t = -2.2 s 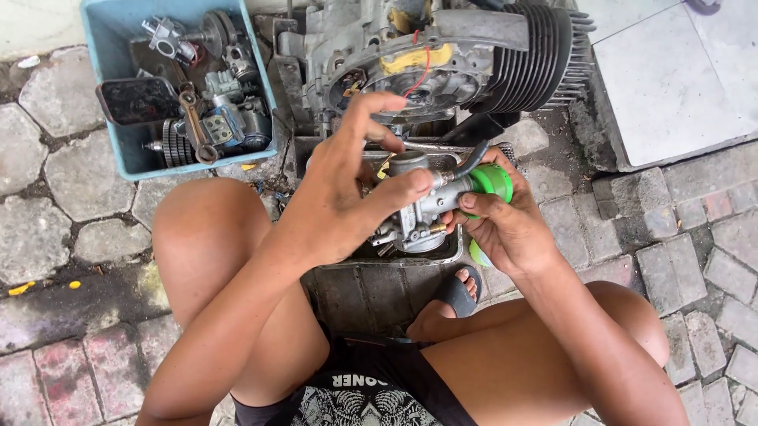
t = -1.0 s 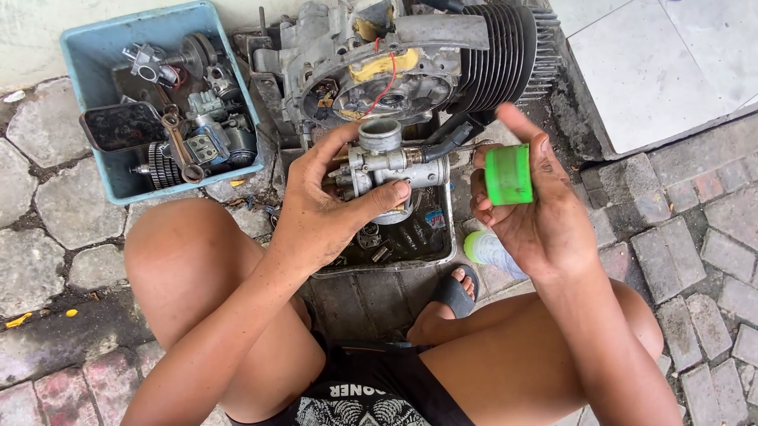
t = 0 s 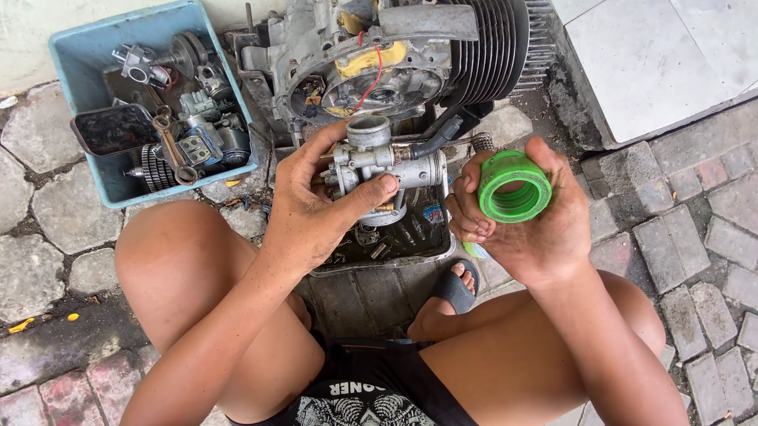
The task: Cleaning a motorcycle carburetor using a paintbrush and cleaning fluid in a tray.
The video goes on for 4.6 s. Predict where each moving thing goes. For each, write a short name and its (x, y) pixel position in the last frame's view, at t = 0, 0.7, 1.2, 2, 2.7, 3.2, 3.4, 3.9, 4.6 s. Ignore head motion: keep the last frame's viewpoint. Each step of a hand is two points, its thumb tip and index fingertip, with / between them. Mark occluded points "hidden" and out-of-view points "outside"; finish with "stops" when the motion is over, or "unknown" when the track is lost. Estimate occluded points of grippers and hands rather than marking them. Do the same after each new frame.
grey metal carburetor: (377, 169) (412, 217) (413, 217) (400, 219) (410, 222) (399, 221) (399, 213) (386, 232) (396, 265)
green plastic ring cap: (514, 188) (493, 234) (495, 228) (468, 223) (471, 232) (465, 231) (471, 225) (458, 260) (471, 274)
left hand: (393, 180)/(379, 134) (404, 224)/(388, 154) (406, 200)/(403, 170) (403, 207)/(396, 177) (408, 206)/(405, 182) (394, 199)/(394, 187) (382, 179)/(393, 170) (374, 163)/(394, 169) (367, 199)/(390, 204)
right hand: (530, 140)/(471, 189) (519, 221)/(483, 199) (522, 236)/(488, 209) (482, 200)/(465, 193) (488, 225)/(470, 213) (491, 222)/(469, 214) (492, 229)/(468, 195) (446, 262)/(450, 236) (461, 295)/(466, 266)

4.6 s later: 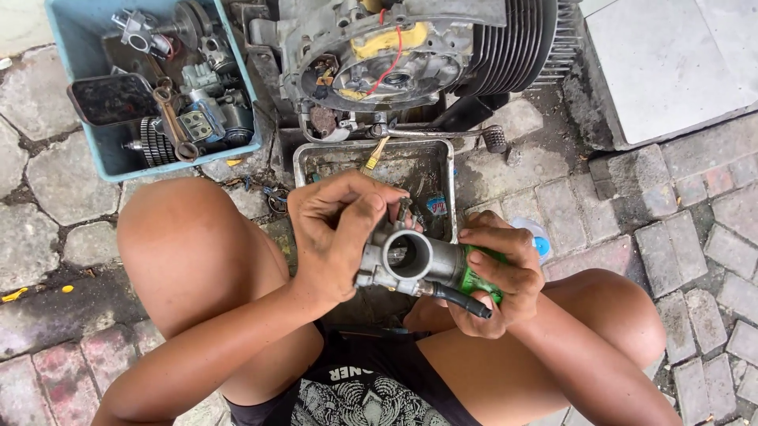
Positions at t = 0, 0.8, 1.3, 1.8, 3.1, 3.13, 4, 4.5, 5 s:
grey metal carburetor: (405, 260) (410, 265) (406, 267) (402, 239) (400, 224) (400, 224) (400, 232) (399, 205) (400, 202)
green plastic ring cap: (481, 272) (483, 275) (492, 286) (478, 266) (473, 249) (473, 247) (463, 247) (463, 215) (440, 244)
left hand: (379, 190)/(402, 196) (383, 202)/(402, 211) (381, 197)/(402, 211) (372, 174)/(398, 190) (369, 166)/(392, 178) (369, 166)/(392, 178) (371, 174)/(393, 190) (379, 149)/(396, 170) (358, 113)/(394, 143)
right hand: (469, 294)/(475, 264) (490, 290)/(484, 268) (510, 297)/(498, 270) (433, 287)/(487, 255) (438, 246)/(465, 223) (439, 244)/(465, 222) (430, 253)/(449, 224) (448, 226)/(449, 196) (486, 185)/(433, 157)

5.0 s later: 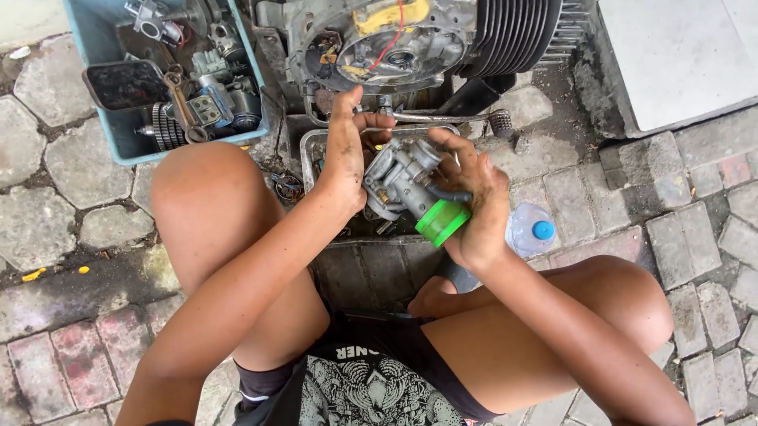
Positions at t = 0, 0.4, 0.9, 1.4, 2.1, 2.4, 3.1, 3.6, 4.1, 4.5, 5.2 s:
grey metal carburetor: (403, 180) (431, 140) (395, 121) (410, 121) (413, 154) (423, 157) (410, 147) (415, 150) (413, 121) (429, 150) (423, 200)
green plastic ring cap: (442, 221) (461, 189) (410, 166) (426, 144) (429, 118) (450, 108) (423, 86) (453, 125) (479, 160) (431, 236) (417, 257)
left hand: (361, 91)/(397, 122) (463, 226)/(420, 77) (400, 174)/(403, 88) (415, 142)/(411, 115) (410, 97)/(415, 108) (427, 118)/(424, 85) (382, 90)/(404, 70) (446, 176)/(419, 104) (438, 183)/(370, 73) (449, 268)/(425, 149) (437, 284)/(461, 207)
right hand: (486, 158)/(435, 135) (506, 124)/(458, 125) (418, 191)/(432, 84) (449, 144)/(425, 123) (469, 104)/(411, 120) (499, 87)/(410, 133) (458, 127)/(409, 173) (497, 93)/(397, 134) (488, 171)/(447, 90) (447, 281)/(499, 114) (433, 284)/(457, 141)

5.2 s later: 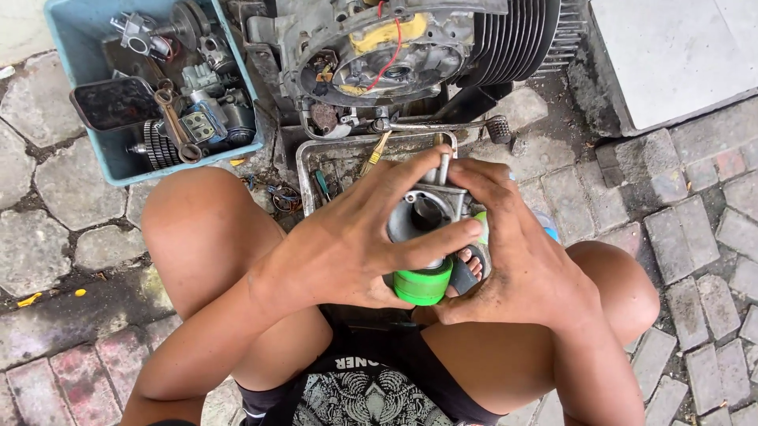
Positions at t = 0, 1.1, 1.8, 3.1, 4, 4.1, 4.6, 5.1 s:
grey metal carburetor: (426, 222) (459, 284) (447, 298) (446, 173) (427, 182) (425, 182) (420, 232) (428, 209)
green plastic ring cap: (423, 282) (430, 359) (424, 366) (460, 221) (449, 237) (444, 235) (433, 190) (474, 158)
left hand: (443, 304)/(469, 234) (442, 408)/(431, 186) outside/(435, 255) (440, 264)/(422, 123) (447, 266)/(412, 132) (438, 262)/(412, 133) (405, 209)/(430, 162) (460, 261)/(424, 119)
right hand: (439, 305)/(461, 164) (471, 323)/(506, 243) (454, 398)/(466, 252) (528, 229)/(462, 137) (499, 219)/(427, 140) (490, 230)/(425, 140) (471, 203)/(423, 177) (517, 143)/(421, 153)

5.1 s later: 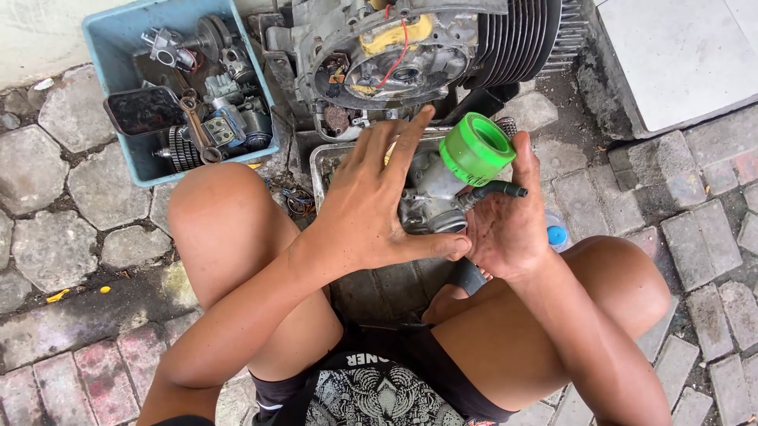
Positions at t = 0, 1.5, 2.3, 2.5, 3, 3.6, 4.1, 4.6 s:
grey metal carburetor: (434, 199) (341, 174) (344, 196) (363, 202) (372, 201) (364, 193) (372, 192) (373, 177)
green plastic ring cap: (477, 149) (395, 162) (394, 204) (412, 221) (424, 220) (416, 207) (424, 191) (417, 163)
wooden-handled paintbrush: hidden hidden (541, 232) (544, 243) (579, 251) (583, 283) (578, 236) (517, 208)
left hand: (464, 246)/(428, 112) (391, 199)/(363, 131) (388, 234)/(372, 165) (397, 245)/(388, 185) (405, 250)/(398, 183) (404, 235)/(394, 174) (401, 195)/(391, 165) (393, 199)/(385, 148)
right hand: (519, 135)/(427, 149) (402, 152)/(403, 147) (490, 239)/(489, 227) (504, 263)/(494, 242) (548, 275)/(536, 266) (554, 274)/(536, 258) (550, 225)/(548, 211) (481, 202)/(482, 205)

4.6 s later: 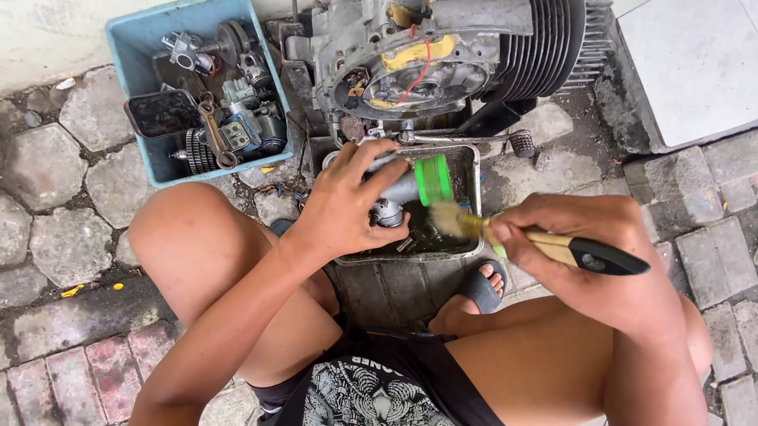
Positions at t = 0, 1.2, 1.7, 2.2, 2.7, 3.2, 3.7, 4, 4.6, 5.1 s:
grey metal carburetor: (388, 192) (388, 241) (394, 236) (392, 218) (395, 205) (402, 203) (417, 222) (426, 265) (443, 305) (443, 309)
green plastic ring cap: (434, 180) (430, 208) (444, 200) (434, 175) (429, 185) (434, 162) (445, 164) (455, 198) (467, 238) (463, 243)
wooden-handled paintbrush: (539, 240) (590, 219) (594, 194) (562, 177) (555, 186) (461, 196) (483, 215) (515, 247) (527, 282) (531, 286)
left hand: (408, 214)/(402, 165) (377, 241)/(429, 219) (406, 218)/(426, 231) (406, 192)/(421, 204) (422, 227)/(409, 197) (420, 246)/(405, 148) (434, 277)/(406, 132) (431, 309)/(436, 154) (430, 367)/(471, 205) (438, 361)/(468, 213)
right hand: (499, 228)/(500, 230) (588, 197)/(578, 206) (583, 172)/(574, 184) (538, 170)/(538, 157) (518, 157)/(504, 162) (414, 240)/(426, 149) (425, 278)/(457, 140) (451, 304)/(476, 171) (467, 367)/(485, 215) (464, 362)/(481, 221)

